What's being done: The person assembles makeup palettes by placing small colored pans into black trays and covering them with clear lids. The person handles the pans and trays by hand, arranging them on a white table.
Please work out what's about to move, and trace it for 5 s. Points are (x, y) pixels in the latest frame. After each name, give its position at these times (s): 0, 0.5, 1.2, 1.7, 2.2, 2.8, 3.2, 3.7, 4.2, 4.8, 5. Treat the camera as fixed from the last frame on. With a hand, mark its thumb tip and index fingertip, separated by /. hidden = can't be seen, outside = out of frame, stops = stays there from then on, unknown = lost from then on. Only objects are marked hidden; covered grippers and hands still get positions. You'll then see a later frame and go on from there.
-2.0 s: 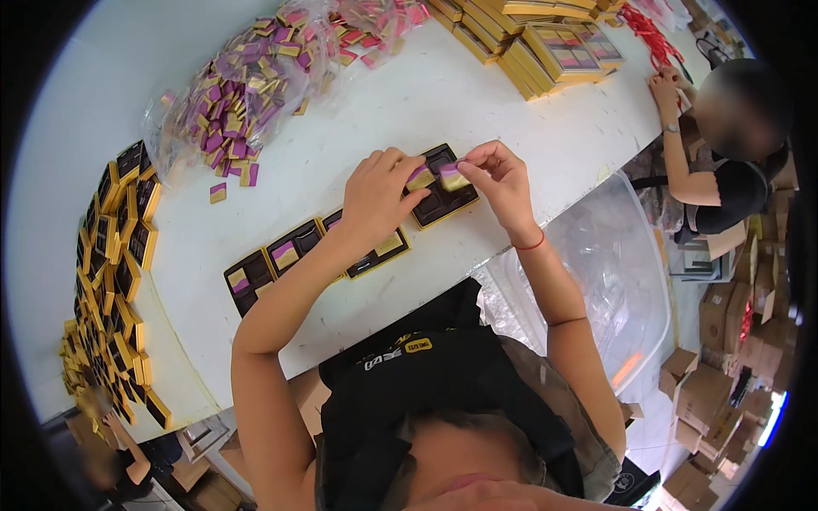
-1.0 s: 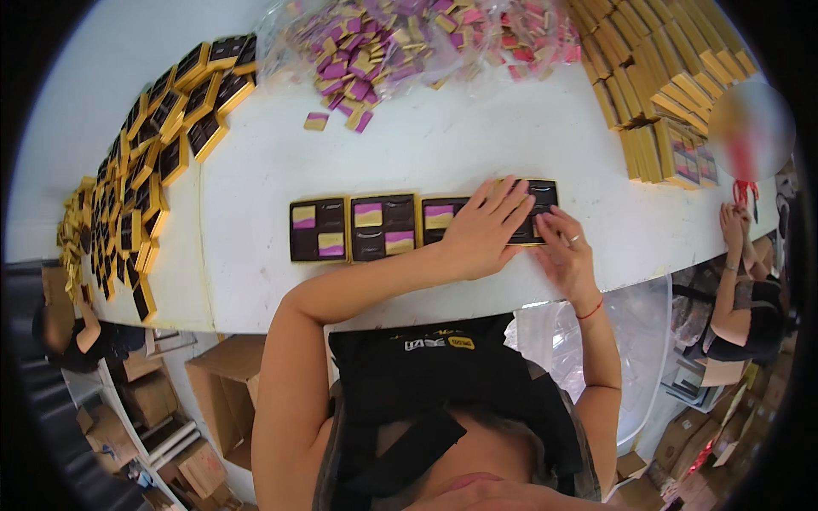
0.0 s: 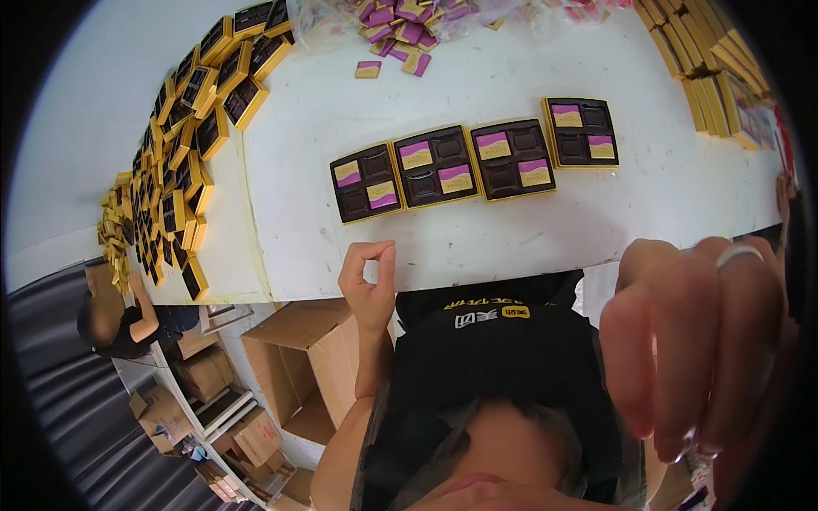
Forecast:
pink and gold pan: hidden hidden hidden hidden hidden hidden (431, 184) (339, 217) (328, 211) (334, 199) (344, 207)
pink and gold pan: hidden hidden hidden hidden hidden (606, 24) (478, 162) (440, 190) (413, 179) (397, 165) (372, 188)
left hand: (389, 249)/(389, 246) (414, 242)/(413, 237) (369, 217)/(368, 213) (370, 207)/(370, 205) (400, 200)/(400, 196) (391, 227)/(393, 217) (430, 203)/(417, 177) (339, 222)/(331, 215) (342, 212)/(328, 198) (349, 199)/(326, 179) (358, 209)/(342, 190)
right hand: (683, 479)/(722, 433) (700, 480)/(697, 466) (702, 462)/(709, 440) (607, 1)/outside (546, 3)/outside (611, 20)/(592, 14) (481, 156)/(464, 150) (455, 166)/(444, 171) (424, 164)/(419, 160) (402, 175)/(400, 163) (400, 195)/(376, 199)

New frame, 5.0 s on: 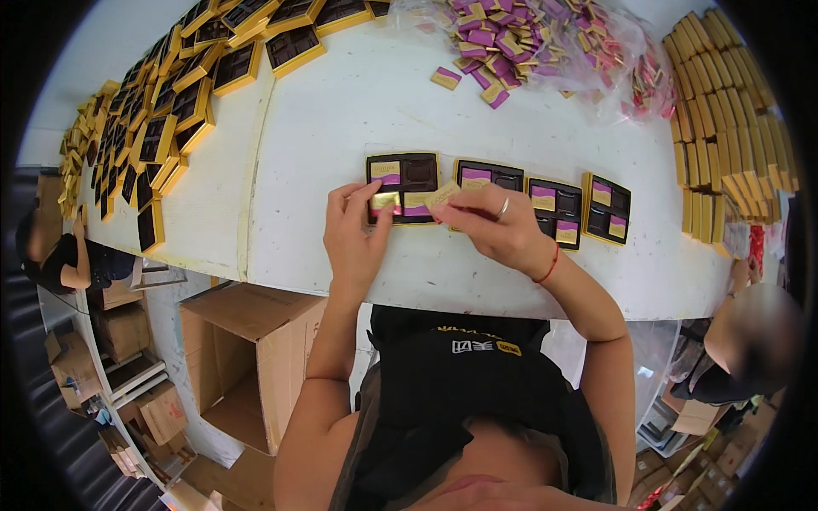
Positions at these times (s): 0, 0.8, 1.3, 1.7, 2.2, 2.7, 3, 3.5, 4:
pink and gold pan: (442, 197) (420, 170) stops
pink and gold pan: hidden hidden (474, 207) (444, 216) (447, 202) (470, 207) (482, 214) (481, 216) hidden
pink and gold pan: hidden hidden hidden hidden (618, 108) (621, 110) (544, 166) (505, 186) hidden
left hand: (391, 210)/(381, 184) (397, 233)/(402, 201) (454, 239)/(458, 207) (449, 221)/(448, 209) (447, 217)/(442, 178) (461, 216)/(471, 202) (471, 221)/(480, 200) (469, 238)/(479, 205) (510, 213)/(530, 184)
right hand: (459, 212)/(444, 209) (454, 207)/(427, 181) (508, 154)/(449, 161) (624, 96)/(622, 88) (611, 110)/(620, 115) (627, 113)/(623, 104) (546, 163)/(543, 152) (511, 187)/(508, 180) (601, 136)/(597, 130)

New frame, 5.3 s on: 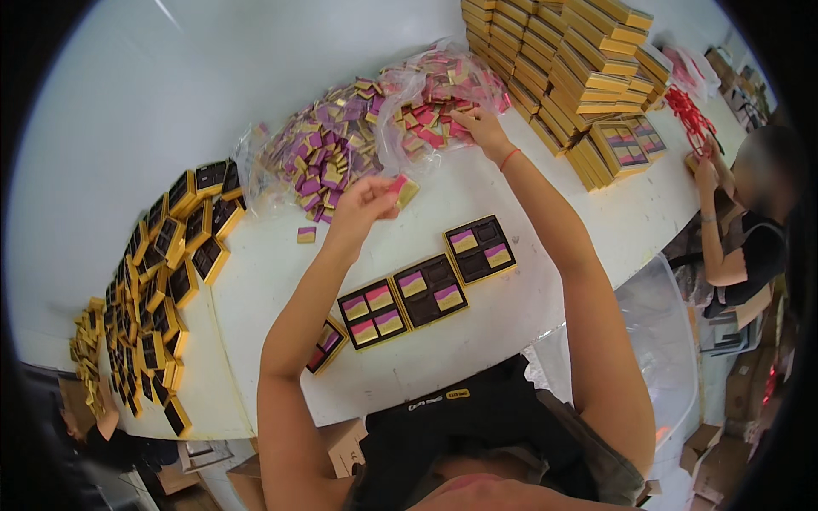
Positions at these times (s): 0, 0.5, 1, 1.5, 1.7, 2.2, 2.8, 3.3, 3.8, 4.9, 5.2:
pink and gold pan: (401, 192) (389, 299) (422, 307) stops
pink and gold pan: (458, 118) (434, 234) (430, 265) (436, 280) stops
pink and gold pan: hidden hidden hidden hidden hidden (431, 143) (441, 235) (449, 261) (466, 265) (477, 262) (477, 262)
pink and gold pan: hidden hidden hidden hidden hidden (448, 126) (494, 217) (488, 230) (485, 234) hidden hidden
left hand: (393, 195)/(393, 188) (382, 299)/(384, 287) (417, 311)/(411, 306) (428, 335)/(429, 307) (429, 333)/(428, 309) (428, 151)/(432, 141) (442, 230)/(442, 223) (454, 266)/(452, 253) (466, 284)/(472, 253) (392, 341)/(392, 321) (382, 336)/(383, 322)
right hand: (451, 114)/(456, 121) (440, 227)/(429, 223) (445, 262)/(429, 254) (454, 285)/(443, 281) (456, 288)/(447, 285) (453, 127)/(444, 124) (493, 212)/(488, 208) (483, 232)/(482, 226) (484, 234)/(482, 228) (639, 401)/(649, 420) (611, 410)/(636, 405)

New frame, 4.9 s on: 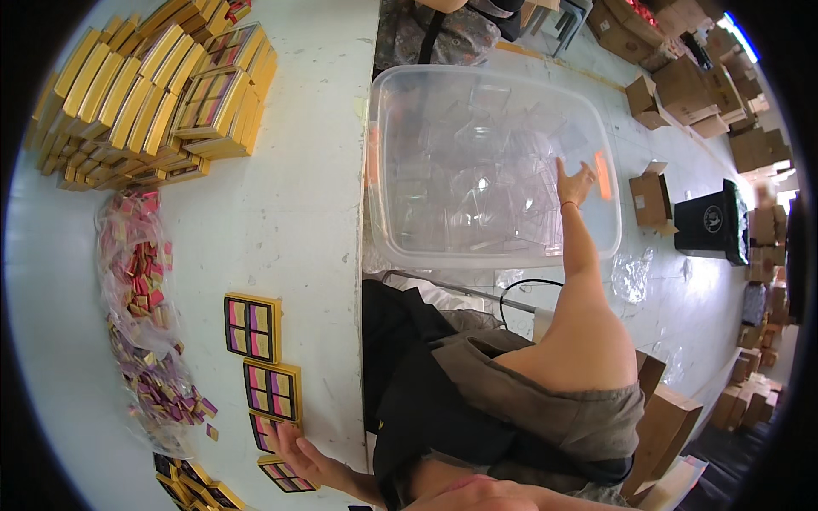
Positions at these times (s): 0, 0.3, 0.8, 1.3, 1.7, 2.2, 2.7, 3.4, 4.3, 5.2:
black and gold palette tray: (252, 328) (252, 328) (252, 328) (252, 328) (252, 328) (252, 328) (252, 328) (252, 332) (226, 295) (236, 275)
clear plastic lid: hidden hidden (558, 161) (437, 288) (309, 388) (320, 390) (266, 290) (260, 306) (232, 274) (234, 274)
clear plastic lid: hidden hidden hidden hidden (302, 419) (325, 430) (335, 447) (336, 448) (312, 450) (276, 389)
clear plastic lid: hidden hidden hidden hidden (268, 422) (283, 428) (295, 455) (298, 453) (278, 458) (294, 469)
left hand: (295, 441)/(284, 427) (290, 444)/(283, 431) (285, 430)/(273, 415) (361, 390)/(294, 319) (284, 446)/(277, 402) (293, 439)/(287, 401) (320, 462)/(303, 443) (319, 462)/(306, 442) (293, 465)/(286, 443) (306, 490)/(293, 469)
right hand: (554, 163)/(583, 162) (543, 197)/(558, 165) (558, 180)/(562, 157) (453, 279)/(390, 262) (333, 406)/(294, 365) (354, 427)/(276, 418) (285, 313)/(230, 331) (285, 339)/(230, 361) (303, 372)/(227, 363) (311, 390)/(257, 396)

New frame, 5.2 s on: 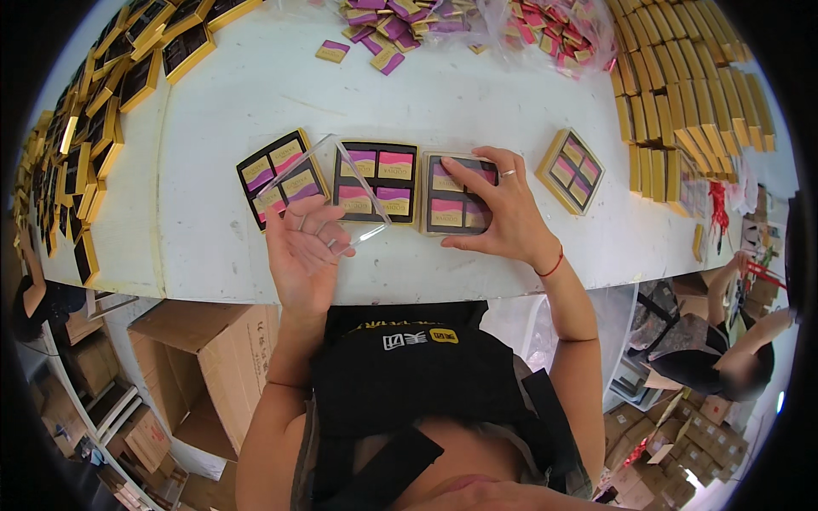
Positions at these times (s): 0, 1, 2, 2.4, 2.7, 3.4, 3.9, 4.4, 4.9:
black and gold palette tray: (281, 176) (281, 176) (281, 176) (281, 176) (281, 176) (281, 176) (281, 176) (286, 178) (384, 184)
black and gold palette tray: (376, 181) (376, 181) (376, 181) (376, 181) (376, 181) (376, 181) (376, 181) (376, 181) (401, 192)
clear plastic lid: (322, 204) (367, 244) (391, 182) (391, 182) (391, 182) (391, 182) (391, 182) (391, 182) hidden
clear plastic lid: hidden hidden hidden hidden hidden (473, 271) (275, 180) (281, 177) (372, 178)
left hand: (264, 213)/(313, 196) (307, 227)/(349, 215) (348, 237)/(349, 205) (341, 224)/(338, 197) (307, 221)/(308, 198) (436, 303)/(441, 244) (277, 226)/(269, 148) (272, 215)/(290, 137) (348, 228)/(402, 148)
right hand: (452, 237)/(451, 165) (402, 306)/(367, 206) (618, 312)/(637, 326) (565, 337)/(559, 350) (566, 352)/(562, 357) (524, 284)/(539, 252) (611, 280)/(610, 267) (563, 354)/(565, 361) (471, 257)/(502, 185)

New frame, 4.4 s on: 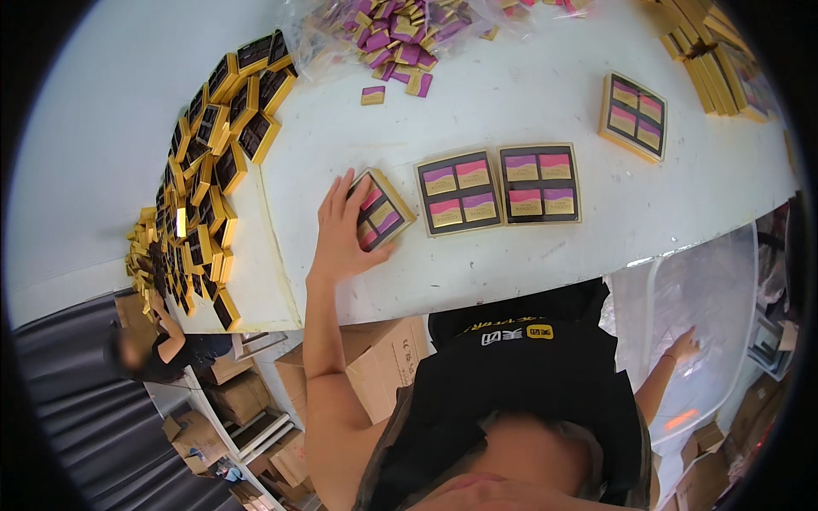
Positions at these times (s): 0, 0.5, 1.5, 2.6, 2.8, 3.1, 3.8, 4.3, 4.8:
black and gold palette tray: (378, 211) (454, 194) (431, 181) (570, 160) (687, 173) (765, 162) hidden hidden hidden
black and gold palette tray: (459, 193) (476, 196) (464, 182) (576, 210) (682, 217) (757, 181) hidden hidden hidden
black and gold palette tray: (539, 183) (536, 183) (486, 185) (589, 222) (686, 230) (757, 192) hidden hidden hidden
black and gold palette tray: (634, 116) (634, 116) (629, 121) (612, 226) (692, 241) (756, 200) hidden hidden hidden
clear plastic lid: (377, 211) (449, 191) (427, 177) (563, 155) (679, 167) (763, 156) hidden hidden hidden
left hand: (378, 243)/(368, 178) (438, 240)/(453, 158) (386, 188)/(413, 165) (533, 170)/(558, 156) (679, 176)/(668, 149) (761, 174)/(746, 160) (470, 210)/(469, 185) (335, 154)/(328, 142) (248, 242)/(230, 245)
right hand: (701, 328)/(703, 335) (560, 240)/(561, 158) (616, 146)/(621, 66) (618, 270)/(635, 185) (715, 239)/(716, 203) (782, 195)/(776, 192) unknown

